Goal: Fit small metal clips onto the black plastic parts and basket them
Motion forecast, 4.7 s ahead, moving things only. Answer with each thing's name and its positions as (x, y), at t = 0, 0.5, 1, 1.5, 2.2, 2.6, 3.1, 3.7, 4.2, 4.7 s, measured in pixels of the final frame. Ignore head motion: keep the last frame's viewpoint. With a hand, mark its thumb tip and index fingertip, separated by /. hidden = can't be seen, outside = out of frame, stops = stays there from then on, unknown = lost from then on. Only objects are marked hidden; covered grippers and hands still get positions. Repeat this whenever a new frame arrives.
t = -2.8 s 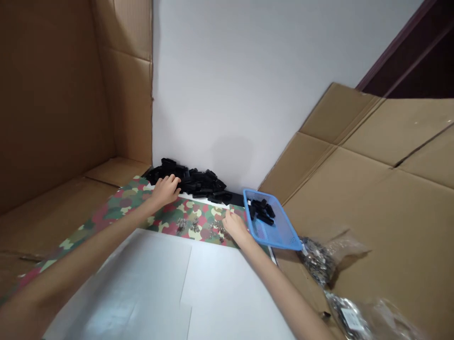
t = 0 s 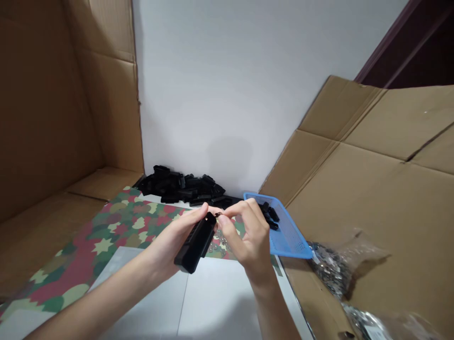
black plastic part: (196, 243) (197, 241) (200, 242) (198, 238) (200, 240) (200, 234) (201, 235) (194, 228) (199, 230) (199, 224)
small metal clip: (217, 216) (212, 214) (218, 214) (215, 213) (222, 224) hidden hidden hidden hidden hidden
left hand: (209, 203)/(223, 213) (210, 201)/(220, 213) (211, 206)/(217, 221) (210, 204)/(216, 219) (215, 208)/(218, 235) (220, 228)/(209, 247) (218, 230)/(211, 246) (210, 222)/(208, 232) (212, 224)/(212, 231) (212, 219)/(208, 228)
right hand: (227, 215)/(223, 223) (219, 213)/(211, 216) (226, 211)/(223, 222) (220, 214)/(218, 217) (213, 235)/(221, 230) (205, 241)/(214, 229) (205, 243)/(215, 230) (211, 230)/(215, 226) (217, 233)/(223, 227) (218, 224)/(222, 222)

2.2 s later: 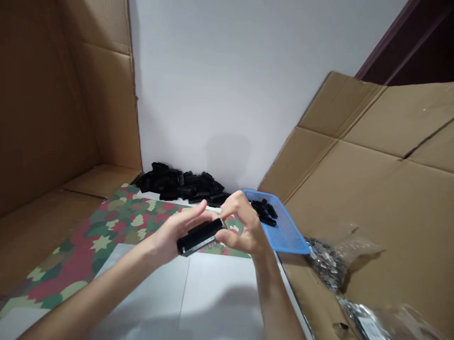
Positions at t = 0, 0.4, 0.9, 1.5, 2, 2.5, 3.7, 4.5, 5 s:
black plastic part: (201, 237) (200, 231) (201, 232) (195, 225) (199, 227) (199, 221) (193, 255) (266, 202) (262, 206)
small metal clip: (222, 221) hidden hidden hidden hidden hidden hidden (277, 173) (285, 187)
left hand: (215, 205)/(219, 232) (221, 225)/(209, 244) (219, 227)/(211, 243) (210, 219)/(208, 229) (213, 221)/(212, 228) (213, 216)/(208, 225) (183, 225)/(192, 218) (196, 225)/(193, 226) (203, 202)/(200, 207)
right hand: (213, 232)/(221, 227) (206, 238)/(214, 226) (205, 240)/(215, 227) (211, 227)/(215, 223) (217, 230)/(224, 224) (218, 220)/(222, 219) (195, 278)/(198, 248) (266, 209)/(261, 207) (258, 219)/(258, 212)

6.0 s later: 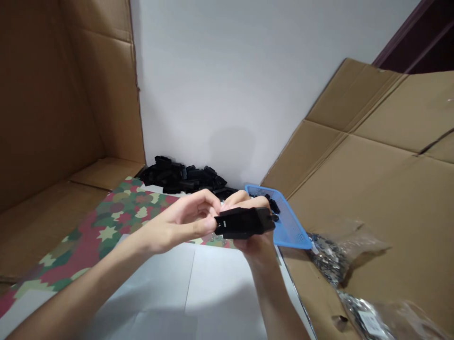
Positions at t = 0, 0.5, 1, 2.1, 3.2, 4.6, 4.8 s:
black plastic part: (244, 223) (242, 211) (218, 225) (229, 236) (236, 241) (234, 232) (238, 231)
small metal clip: (216, 220) (217, 217) (217, 217) (218, 227) (225, 236) (211, 234) (211, 230)
left hand: (219, 220)/(219, 216) (220, 220)/(224, 212) (212, 226)/(220, 211) (221, 244)/(229, 221) (215, 247)/(225, 232) (204, 242)/(215, 222) (206, 238)/(212, 211)
right hand: (235, 243)/(237, 219) (237, 225)/(232, 207) (228, 209)/(221, 209) (221, 236)/(226, 227) (236, 242)/(228, 237) (241, 240)/(247, 235) (249, 240)/(265, 227)

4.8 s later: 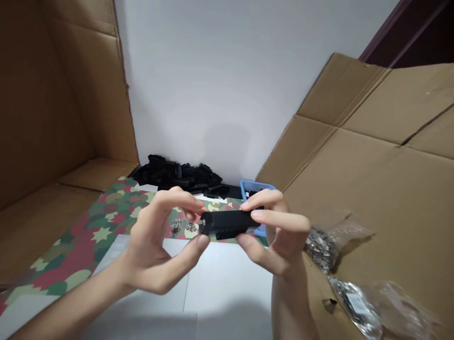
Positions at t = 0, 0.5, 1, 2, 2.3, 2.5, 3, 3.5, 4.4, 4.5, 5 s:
black plastic part: (228, 224) (224, 215) (222, 207) (263, 181) (256, 154) (232, 207) (215, 255) (235, 243) (211, 279) stops
small metal clip: hidden hidden hidden hidden (245, 148) hidden hidden hidden (208, 260) stops
small metal clip: (202, 224) (207, 215) hidden hidden hidden hidden hidden hidden hidden hidden hidden
small white sticker: hidden hidden hidden hidden hidden hidden hidden (185, 290) (200, 295) (200, 295) (202, 291)
left hand: (198, 232)/(202, 205) (209, 222)/(211, 209) (210, 210)/(205, 211) (192, 224)/(190, 220) outside/(195, 323) outside/(193, 324) (185, 333)/(185, 321) (182, 300)/(181, 300) (196, 298)/(193, 302) (196, 298)/(193, 301) (199, 294)/(196, 296)
right hand: (241, 232)/(253, 218) (237, 195)/(236, 209) (243, 192)/(232, 200) (277, 181)/(279, 185) (268, 165)/(263, 169) (242, 220)/(239, 221) (220, 269)/(223, 262) (234, 264)/(232, 260) (209, 308)/(209, 302) stops

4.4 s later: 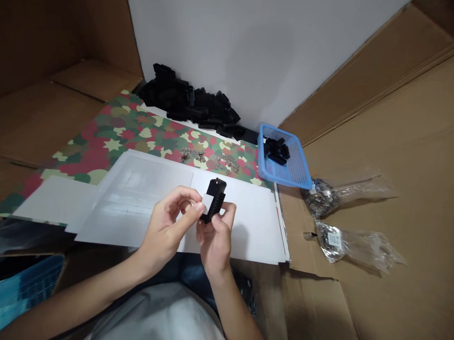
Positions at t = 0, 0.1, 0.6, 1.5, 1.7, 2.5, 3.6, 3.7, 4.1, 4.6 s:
black plastic part: (214, 199) (214, 200) (215, 199) (212, 206) (217, 206) (275, 160) stops
small metal clip: (217, 180) (217, 181) (218, 180) (213, 190) (218, 191) hidden hidden hidden hidden hidden
small white sticker: (207, 202) (207, 202) (209, 201) (210, 212) (214, 209) hidden hidden hidden hidden hidden
left hand: (203, 203)/(200, 205) (203, 203)/(200, 205) (205, 202)/(203, 203) (207, 209)/(209, 197) (215, 213)/(213, 199) (163, 221)/(161, 195) (186, 159)/(181, 145) (185, 139)/(181, 131) (182, 116)/(179, 109) (191, 92)/(195, 105)
right hand: (214, 213)/(213, 210) (213, 213)/(214, 210) (214, 213)/(215, 212) (217, 217)/(216, 217) (219, 218)/(218, 218) (302, 173)/(304, 174) (218, 170)/(220, 166) (218, 170)/(220, 165) (228, 157)/(230, 159) (253, 102)/(249, 115)

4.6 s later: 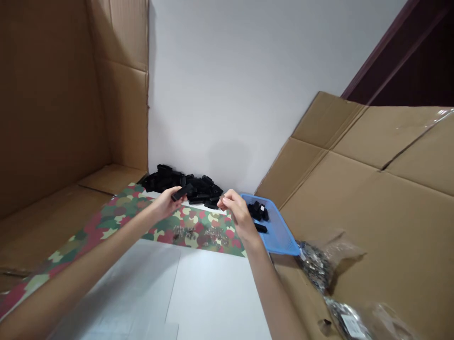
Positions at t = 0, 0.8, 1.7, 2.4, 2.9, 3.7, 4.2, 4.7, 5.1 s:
black plastic part: (182, 193) (196, 196) (202, 204) (203, 214) (201, 213) (203, 217) (202, 215) (198, 210) (200, 210)
small metal clip: (221, 198) (232, 202) (216, 209) (225, 209) (219, 208) (214, 209) hidden hidden hidden
left hand: (185, 186)/(188, 194) (196, 186)/(205, 200) (200, 193)/(213, 204) (212, 216)/(206, 210) (211, 215)/(204, 209) (214, 216)/(213, 219) (214, 213)/(212, 220) (211, 205)/(205, 212) (211, 206)/(206, 212)
right hand: (224, 199)/(224, 205) (235, 201)/(236, 205) (219, 209)/(215, 219) (232, 206)/(232, 218) (226, 205)/(227, 215) (218, 221)/(214, 213) (215, 221)/(207, 213) (212, 214)/(216, 212) (215, 212)/(219, 211)

